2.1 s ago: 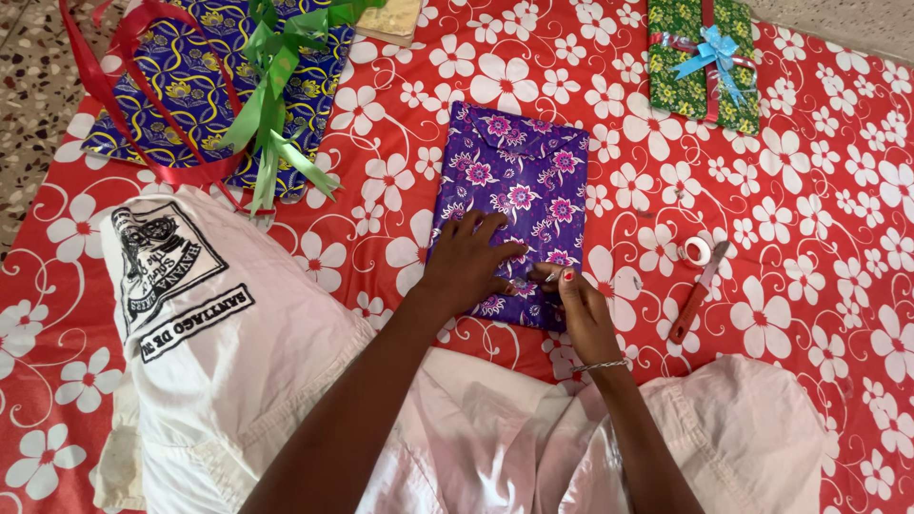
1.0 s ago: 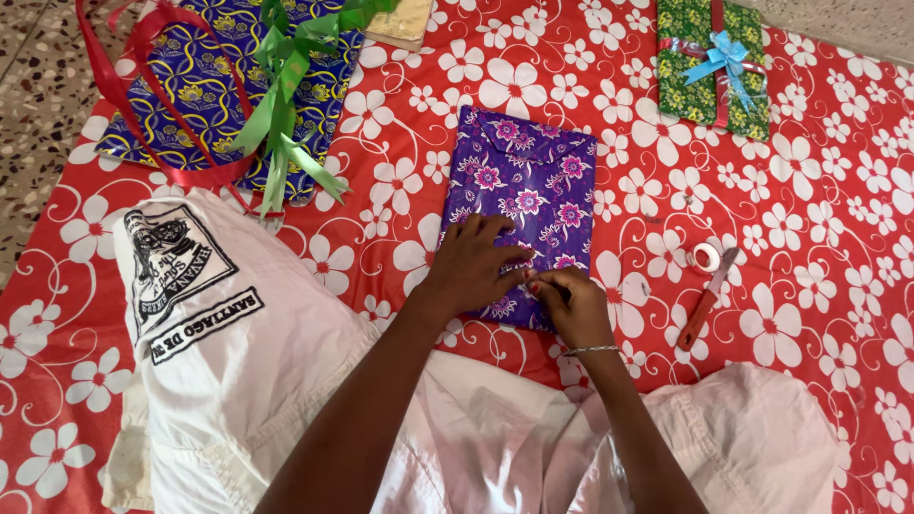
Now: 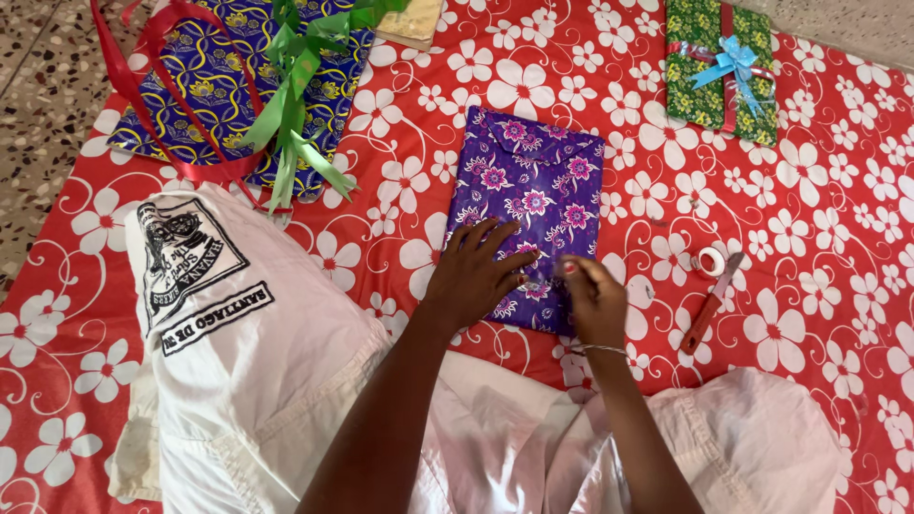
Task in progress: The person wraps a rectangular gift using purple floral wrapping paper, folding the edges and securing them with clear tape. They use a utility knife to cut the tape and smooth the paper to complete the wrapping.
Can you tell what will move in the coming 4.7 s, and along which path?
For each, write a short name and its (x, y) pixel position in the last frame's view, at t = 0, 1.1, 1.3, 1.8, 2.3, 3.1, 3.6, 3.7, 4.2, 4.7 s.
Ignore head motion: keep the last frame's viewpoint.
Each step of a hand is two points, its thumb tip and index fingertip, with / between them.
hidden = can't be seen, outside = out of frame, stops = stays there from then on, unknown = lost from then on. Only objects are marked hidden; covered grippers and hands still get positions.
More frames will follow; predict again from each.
right hand: (569, 268)/(562, 261) (561, 260)/(562, 254) (558, 252)/(556, 248) (551, 246)/(549, 242) (549, 242)/(547, 239) (572, 259)/(578, 224) (594, 241)/(607, 204) (574, 260)/(594, 217) (578, 270)/(589, 223) (589, 276)/(600, 235)

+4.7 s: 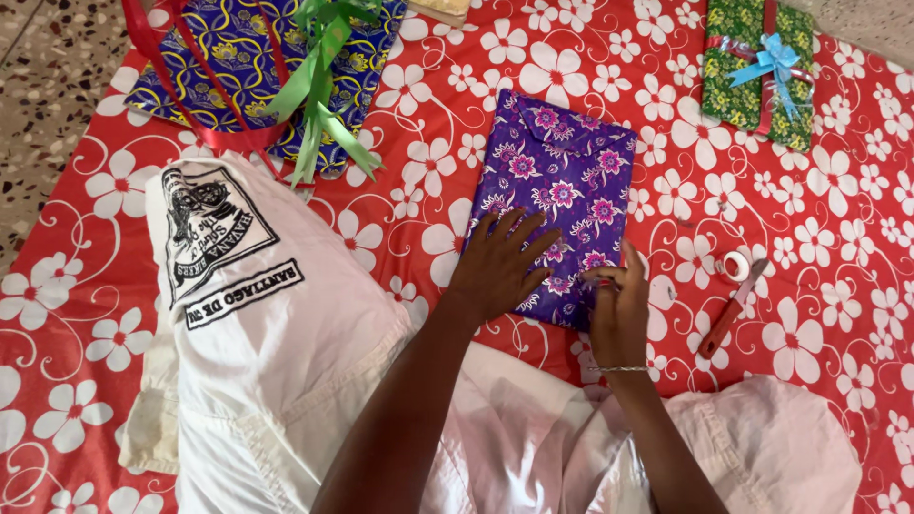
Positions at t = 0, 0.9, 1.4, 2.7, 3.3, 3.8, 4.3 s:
left hand: (550, 271)/(559, 234) (539, 296)/(532, 270) (541, 302)/(534, 278) (500, 258)/(501, 253) (472, 277)/(468, 274) (463, 293)/(462, 271) (489, 263)/(483, 253)
right hand: (612, 279)/(626, 237) (579, 311)/(599, 260) (568, 298)/(582, 257) (571, 294)/(592, 262) (574, 323)/(585, 271) (571, 303)/(588, 270) (567, 289)/(585, 258)

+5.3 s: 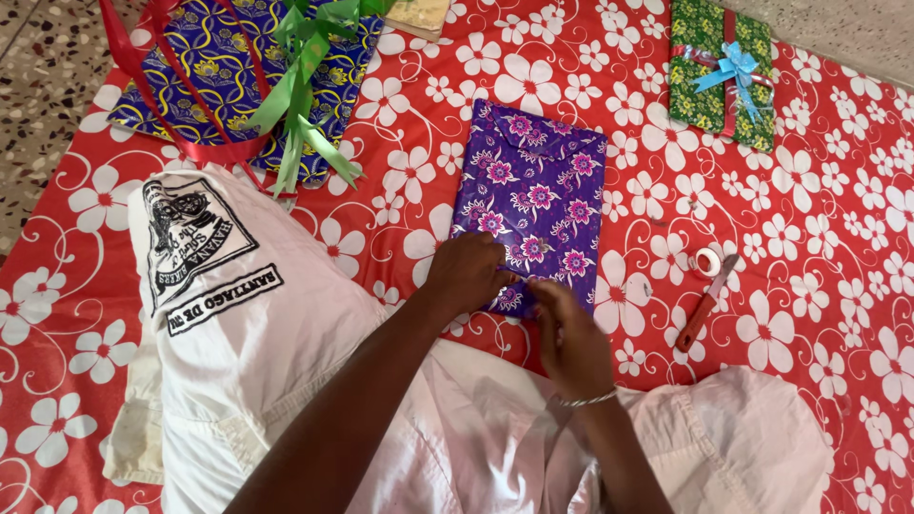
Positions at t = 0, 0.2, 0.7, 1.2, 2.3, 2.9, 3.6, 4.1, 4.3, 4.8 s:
left hand: (513, 281)/(496, 268) (513, 282)/(497, 267) (496, 263)/(480, 251) (492, 308)/(505, 294) (522, 303)/(521, 295) (519, 298)/(518, 295) (528, 291)/(527, 279) (514, 285)/(510, 267) (509, 278)/(507, 266) (509, 273)/(501, 260)
right hand: (542, 308)/(542, 282) (525, 325)/(538, 278) (529, 321)/(544, 278) (538, 309)/(543, 280) (553, 300)/(563, 275) (557, 309)/(561, 294) (543, 289)/(540, 283) (554, 294)/(537, 285) (546, 298)/(532, 277) (541, 297)/(529, 275)

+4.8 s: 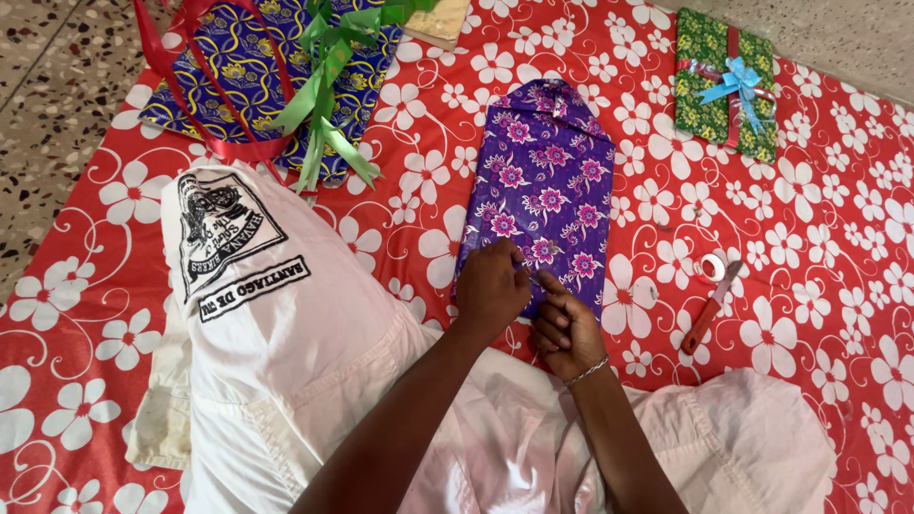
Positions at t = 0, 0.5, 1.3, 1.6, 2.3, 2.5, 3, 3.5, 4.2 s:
left hand: (523, 271)/(516, 259) (530, 278)/(519, 258) (534, 276)/(514, 254) (530, 279)/(515, 254) (538, 281)/(515, 257) (533, 281)/(515, 254) (523, 275)/(520, 258) (547, 299)/(539, 267) (511, 260)/(471, 237)
right hand: (554, 295)/(542, 274) (551, 294)/(536, 271) (550, 300)/(539, 274) (574, 293)/(578, 257) (541, 305)/(541, 260) (545, 312)/(542, 269) (540, 314)/(535, 272) (591, 317)/(582, 276) (599, 295)/(623, 268)

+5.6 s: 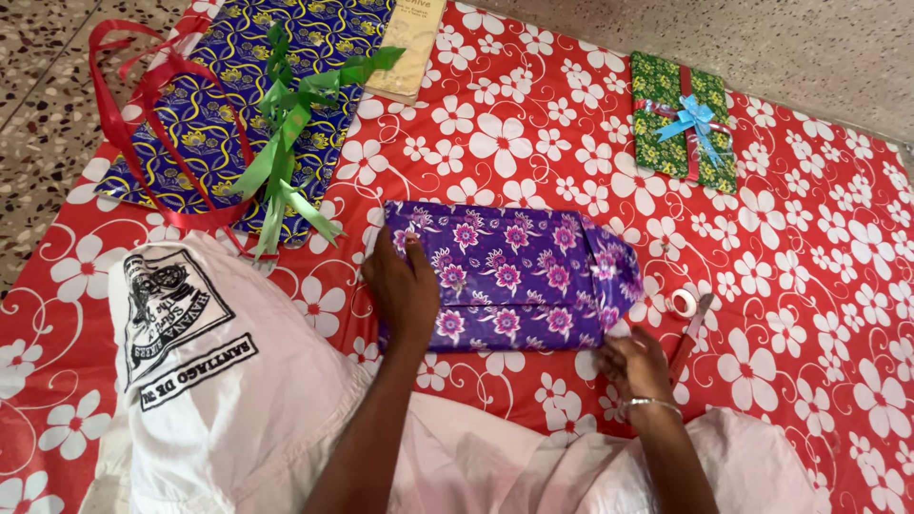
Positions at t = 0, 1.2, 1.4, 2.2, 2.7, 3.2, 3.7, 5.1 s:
left hand: (415, 241)/(384, 224) (481, 274)/(464, 230) (509, 286)/(488, 240) (489, 266)/(481, 223) (562, 283)/(557, 238) (583, 291)/(587, 253) (590, 297)/(584, 251) (572, 279)/(571, 253)
right hand: (615, 336)/(634, 325) (639, 321)/(659, 305) (646, 319)/(664, 305) (645, 315)/(663, 298) (638, 315)/(664, 296) (618, 303)/(649, 293) (613, 298)/(636, 282) (601, 279)/(598, 266)

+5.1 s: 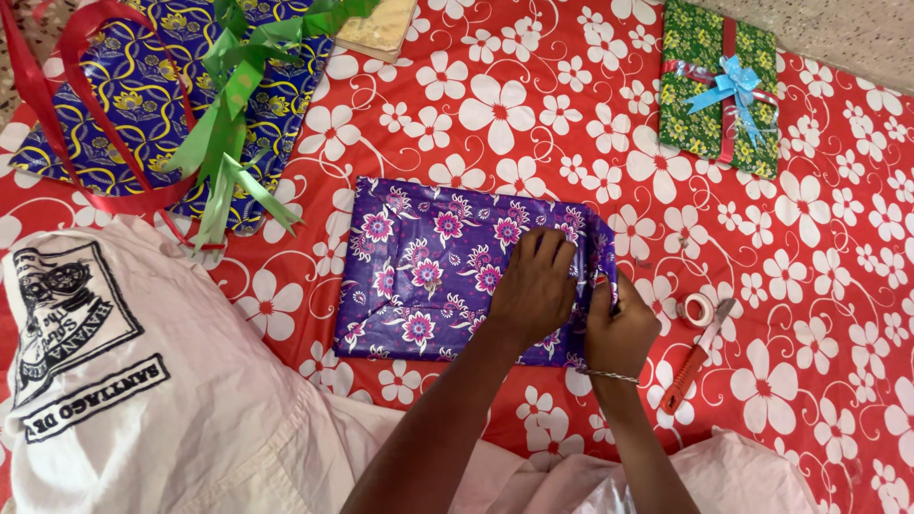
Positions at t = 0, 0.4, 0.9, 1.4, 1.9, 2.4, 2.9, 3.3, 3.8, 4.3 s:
left hand: (571, 279)/(572, 249) (561, 273)/(562, 239) (534, 261)/(544, 211) (533, 271)/(534, 247) (547, 264)/(533, 267) (539, 275)/(528, 275) (538, 274)/(532, 272) (543, 268)/(538, 267) (519, 257)/(513, 250) (546, 283)/(531, 265)
right hand: (605, 283)/(603, 266) (576, 288)/(581, 265) (540, 290)/(568, 266) (518, 306)/(568, 271) (525, 307)/(571, 277) (570, 304)/(555, 266) (580, 285)/(547, 263) (575, 284)/(558, 278) (539, 313)/(548, 270) (543, 313)/(551, 271)

